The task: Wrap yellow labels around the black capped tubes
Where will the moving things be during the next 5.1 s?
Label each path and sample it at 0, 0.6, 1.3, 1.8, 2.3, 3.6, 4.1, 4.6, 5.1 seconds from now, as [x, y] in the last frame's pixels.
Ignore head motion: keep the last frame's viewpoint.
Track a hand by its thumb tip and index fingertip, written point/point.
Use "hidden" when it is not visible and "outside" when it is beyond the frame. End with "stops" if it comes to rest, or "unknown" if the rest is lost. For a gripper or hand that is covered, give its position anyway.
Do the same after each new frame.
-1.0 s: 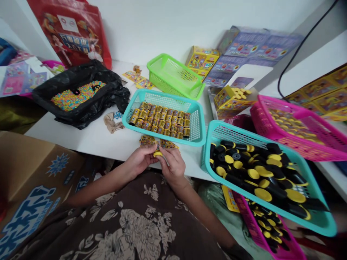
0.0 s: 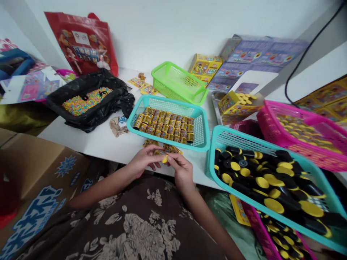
black tube with yellow cap and yellow label: [163, 157] [156, 112] hidden hidden hidden hidden hidden hidden hidden
black tube with yellow cap: hidden hidden hidden hidden hidden hidden [175, 160] [167, 157] [166, 156]
yellow printed label sleeve: hidden hidden hidden [152, 144] [153, 145] [165, 156] [165, 162] [160, 160] [160, 160]
left hand: [166, 157]/[164, 149] [157, 121]/[159, 112] [163, 134]/[158, 128] [152, 147]/[147, 147] [153, 146]/[151, 146] [170, 161]/[163, 162] [174, 169]/[167, 169] [166, 167]/[164, 164] [165, 167]/[166, 161]
right hand: [168, 156]/[166, 156] [173, 156]/[170, 157] [173, 156]/[170, 159] [172, 156]/[171, 159] [164, 154]/[164, 155] [217, 145]/[220, 146] [176, 155]/[178, 151] [168, 149]/[170, 149] [168, 150]/[172, 149]

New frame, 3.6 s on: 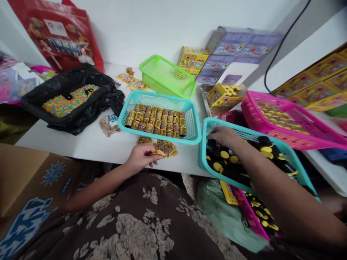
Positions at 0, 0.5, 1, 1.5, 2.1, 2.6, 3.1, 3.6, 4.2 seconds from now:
black tube with yellow cap: hidden [169, 157] [161, 153] [160, 153] [159, 152] [158, 152] [158, 153] [158, 153] [156, 159]
yellow printed label sleeve: [159, 153] [160, 159] [155, 157] [155, 158] [153, 159] [154, 160] [153, 161] [153, 161] [150, 154]
left hand: [165, 157]/[157, 159] [169, 165]/[162, 166] [161, 164]/[159, 161] [160, 164]/[160, 158] [158, 161]/[156, 157] [155, 156]/[157, 157] [155, 155]/[156, 158] [154, 155]/[156, 158] [152, 153]/[153, 153]
right hand: [208, 137]/[210, 138] [170, 151]/[172, 147] [161, 146]/[164, 145] [161, 147]/[166, 145] [158, 150]/[163, 148] [156, 149]/[159, 148] [158, 149]/[162, 148] [161, 148]/[164, 147] [150, 162]/[154, 156]

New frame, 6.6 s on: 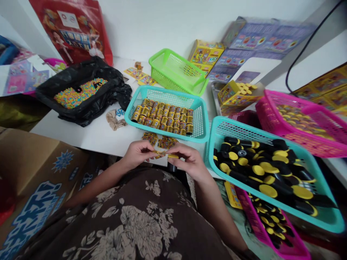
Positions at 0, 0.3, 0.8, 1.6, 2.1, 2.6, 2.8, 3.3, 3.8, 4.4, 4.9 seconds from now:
black tube with yellow cap: [172, 162] [171, 153] [165, 153] [162, 152] [160, 153] [162, 154] [161, 153] [161, 150] [160, 147] [157, 150] [160, 150]
yellow printed label sleeve: [160, 154] [158, 156] [159, 155] [159, 156] [158, 158] [157, 156] [158, 151] [159, 148] stops
left hand: [159, 154]/[154, 155] [161, 160]/[157, 157] [163, 164]/[159, 159] [163, 158]/[162, 153] [161, 154]/[162, 151] [158, 151]/[161, 150] [157, 145]/[160, 147] [160, 145]/[161, 146] [157, 140]/[159, 143] [157, 142]/[158, 146] [156, 143]/[160, 148]
right hand: [167, 158]/[166, 154] [171, 148]/[172, 145] [162, 149]/[165, 147] [161, 151]/[164, 149] [162, 152]/[160, 149] [158, 157]/[160, 148] [159, 155]/[160, 146] [158, 155]/[159, 144] [161, 151]/[161, 144] [159, 152]/[156, 145] [159, 152]/[157, 143]

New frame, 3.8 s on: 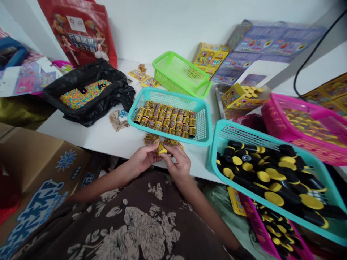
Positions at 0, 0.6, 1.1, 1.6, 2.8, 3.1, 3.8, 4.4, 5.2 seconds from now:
left hand: [159, 142]/[161, 145] [159, 144]/[160, 148] [158, 146]/[162, 150] [159, 144]/[159, 146] [160, 149]/[159, 146] [161, 150]/[160, 146] [161, 145]/[161, 145] stops
right hand: [163, 154]/[163, 146] [160, 154]/[158, 147] [161, 154]/[159, 145] [162, 152]/[159, 146] [158, 160]/[163, 146] [159, 159]/[163, 149] [160, 155]/[167, 144] stops

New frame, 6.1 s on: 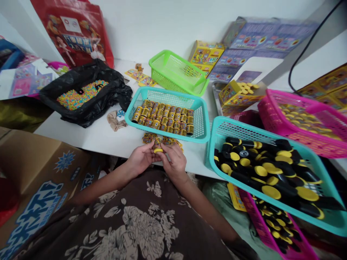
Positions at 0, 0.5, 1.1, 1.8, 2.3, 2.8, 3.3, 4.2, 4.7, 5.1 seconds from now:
black tube with yellow cap: [158, 147] [158, 147] [156, 148] [158, 154] [157, 148] [157, 148] [160, 149] stops
yellow printed label sleeve: [157, 144] [157, 145] [156, 146] [159, 152] [157, 146] [156, 145] [157, 147] [157, 148] [158, 149] [161, 147]
left hand: [155, 141]/[160, 145] [158, 143]/[159, 146] [157, 145]/[156, 145] [160, 151]/[160, 148] [156, 143]/[158, 146] [157, 143]/[157, 144] [157, 144]/[150, 146] [158, 145]/[155, 144] [158, 143]/[157, 144] [160, 143]/[160, 144]
right hand: [160, 152]/[159, 144] [161, 153]/[159, 147] [162, 155]/[158, 151] [155, 157]/[160, 150] [158, 154]/[157, 145] [161, 152]/[158, 148] [160, 153]/[161, 145] [160, 153]/[161, 145] [160, 154]/[161, 147] [160, 155]/[163, 144]

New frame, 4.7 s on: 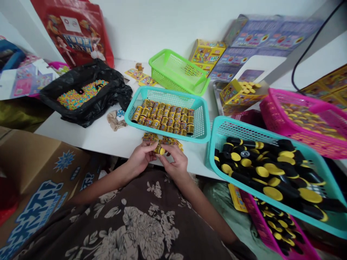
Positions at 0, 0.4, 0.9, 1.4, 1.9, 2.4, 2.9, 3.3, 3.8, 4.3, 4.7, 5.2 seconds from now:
left hand: [158, 143]/[156, 144] [159, 143]/[160, 144] [159, 142]/[161, 145] [159, 143]/[162, 148] [160, 142]/[160, 147] [159, 144]/[161, 147] [161, 145]/[162, 150] [159, 142]/[161, 148] [160, 144]/[161, 149] [158, 142]/[161, 145] [160, 144]/[160, 148] [160, 143]/[159, 143]

